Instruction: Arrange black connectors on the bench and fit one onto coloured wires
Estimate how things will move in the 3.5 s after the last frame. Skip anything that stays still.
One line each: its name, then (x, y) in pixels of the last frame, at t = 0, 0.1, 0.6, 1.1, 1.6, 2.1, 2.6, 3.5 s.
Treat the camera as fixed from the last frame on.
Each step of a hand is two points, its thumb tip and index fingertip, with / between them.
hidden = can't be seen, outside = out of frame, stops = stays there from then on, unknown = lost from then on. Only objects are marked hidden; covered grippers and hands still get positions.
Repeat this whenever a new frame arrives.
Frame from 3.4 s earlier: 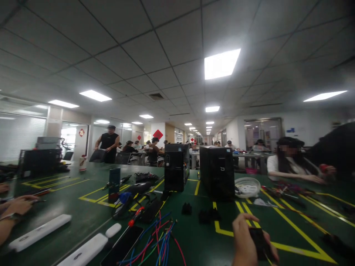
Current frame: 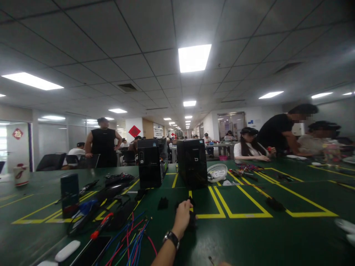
black plastic connector: (191, 219) (202, 215) (205, 209) stops
black plastic connector: (274, 204) (274, 204) (274, 204) (274, 204) (274, 204) (276, 203) (261, 206) (232, 230)
left hand: (188, 200)/(191, 207) (199, 196)/(203, 204) (199, 185)/(203, 192) (164, 196)/(166, 201) (219, 200)/(221, 197) (280, 208)/(273, 199) (264, 213)/(262, 204) (240, 236)/(226, 221)

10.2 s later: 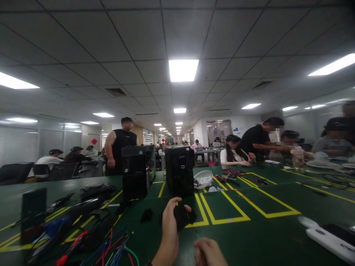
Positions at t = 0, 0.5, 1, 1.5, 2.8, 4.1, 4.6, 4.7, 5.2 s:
black plastic connector: (180, 216) (184, 225) (212, 222) (199, 216) (203, 215) hidden hidden hidden hidden
black plastic connector: (147, 215) (147, 215) (147, 215) (147, 215) (159, 218) (201, 213) stops
black plastic connector: (162, 219) (162, 219) (162, 219) hidden (166, 218) (211, 213) stops
black plastic connector: hidden (172, 211) (186, 213) (178, 210) (220, 213) stops
bundle of coloured wires: (115, 248) (115, 248) (115, 248) (115, 248) (115, 248) (115, 248) (115, 248) (117, 257) (128, 256)
left hand: (177, 201)/(181, 201) (180, 209)/(185, 212) (187, 216)/(189, 208) (182, 207)/(177, 201) (165, 220)/(167, 204) (191, 203)/(191, 196) (112, 245)/(114, 240) (112, 248)/(118, 237) (120, 247)/(129, 226)

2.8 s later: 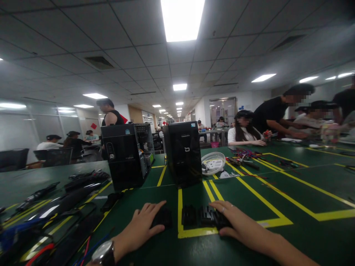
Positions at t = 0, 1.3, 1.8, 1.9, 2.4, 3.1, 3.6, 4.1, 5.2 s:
black plastic connector: (156, 219) (215, 210) (215, 210) (215, 210) (215, 210) (215, 210) (215, 210) (215, 210) (219, 211)
black plastic connector: (166, 217) (227, 208) stops
left hand: (163, 226)/(166, 201) (205, 209)/(201, 192) outside/(85, 262) outside/(90, 259) outside/(104, 245) outside/(78, 243) (128, 257)/(140, 226) outside/(153, 249) (226, 216)/(220, 201)

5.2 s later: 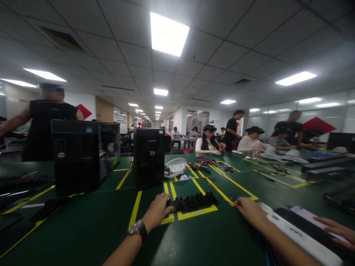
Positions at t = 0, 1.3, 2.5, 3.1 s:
black plastic connector: (170, 205) (164, 210) hidden (139, 246)
single red wire: hidden (250, 200) outside outside
left hand: (173, 207)/(172, 197) (169, 214)/(169, 203) unknown
right hand: (238, 206)/(238, 207) (240, 188)/(241, 195) (142, 241)/(145, 265) (139, 255)/outside

